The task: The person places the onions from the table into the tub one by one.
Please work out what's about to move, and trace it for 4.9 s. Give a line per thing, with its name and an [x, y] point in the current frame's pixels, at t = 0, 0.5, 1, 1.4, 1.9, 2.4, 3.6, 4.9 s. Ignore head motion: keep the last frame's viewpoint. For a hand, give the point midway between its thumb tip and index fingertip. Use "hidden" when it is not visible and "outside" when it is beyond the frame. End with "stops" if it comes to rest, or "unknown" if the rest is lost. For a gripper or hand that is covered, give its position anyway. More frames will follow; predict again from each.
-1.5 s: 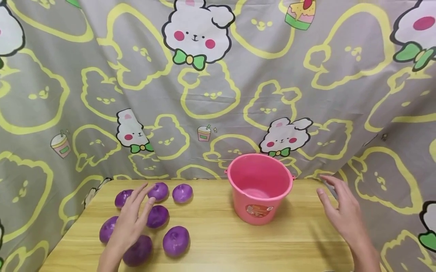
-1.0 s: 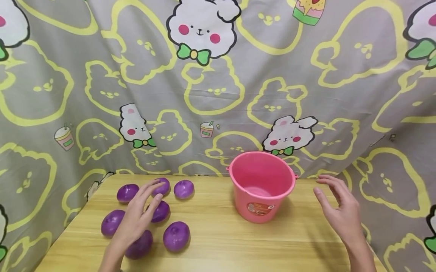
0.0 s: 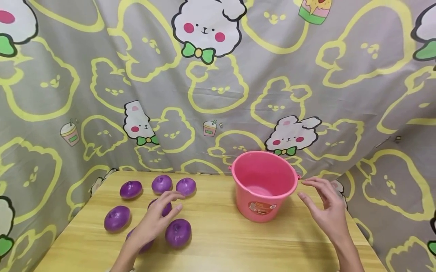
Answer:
pink plastic bucket: [264, 186] [264, 186] [264, 186] [263, 186] [260, 188] [256, 193] [241, 208] [231, 219]
purple onion: [178, 233] [178, 233] [178, 233] [178, 233] [180, 232] [179, 233] [179, 234] [174, 222]
left hand: [183, 203] [187, 210] [190, 222] [191, 224] [192, 230] [189, 236] [187, 238] [184, 226]
right hand: [304, 191] [295, 195] [288, 199] [285, 200] [280, 202] [280, 211] [266, 230] [259, 246]

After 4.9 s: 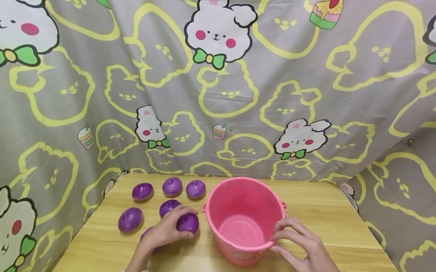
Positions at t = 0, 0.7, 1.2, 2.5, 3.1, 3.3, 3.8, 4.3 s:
purple onion: [187, 224] [183, 220] [181, 214] [175, 194] [177, 187] [178, 186] [183, 188] [188, 189]
left hand: [196, 227] [192, 222] [190, 215] [181, 193] [182, 187] [182, 187] [187, 189] [191, 192]

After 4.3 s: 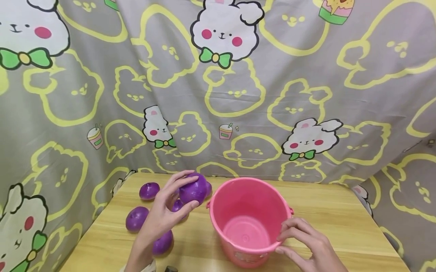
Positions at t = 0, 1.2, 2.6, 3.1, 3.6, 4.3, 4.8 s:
purple onion: [193, 189] [213, 198] [231, 209] [236, 214] [249, 235] stops
left hand: [196, 192] [217, 203] [236, 214] [241, 220] [236, 215] [207, 209] [195, 209]

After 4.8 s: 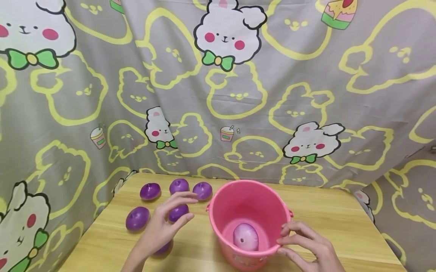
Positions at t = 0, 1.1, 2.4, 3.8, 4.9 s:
purple onion: [159, 242] [159, 242] [159, 242] [160, 241] [161, 228]
left hand: [195, 210] [173, 219] [168, 231] [169, 241] [169, 228]

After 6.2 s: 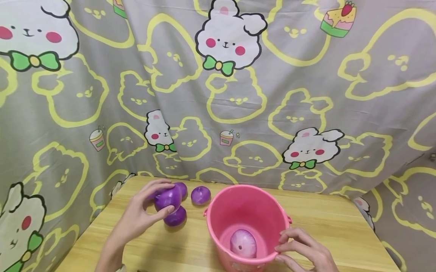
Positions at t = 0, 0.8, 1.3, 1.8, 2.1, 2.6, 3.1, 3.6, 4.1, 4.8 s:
purple onion: [168, 199] [172, 190] [177, 186] [178, 186] [184, 186] [192, 189] [201, 192] [207, 198] [219, 205] [228, 211]
left hand: [172, 199] [176, 190] [182, 189] [182, 190] [187, 190] [195, 194] [203, 197] [210, 203] [223, 211] [233, 217]

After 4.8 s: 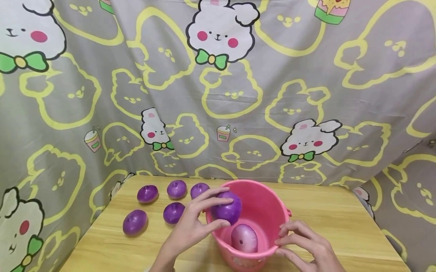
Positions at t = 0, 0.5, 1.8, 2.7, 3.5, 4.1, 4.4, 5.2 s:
purple onion: [225, 208] [230, 220] [228, 237] stops
left hand: [231, 214] [232, 215] [204, 198] [194, 193] [190, 192] [188, 194] [186, 195] [182, 203]

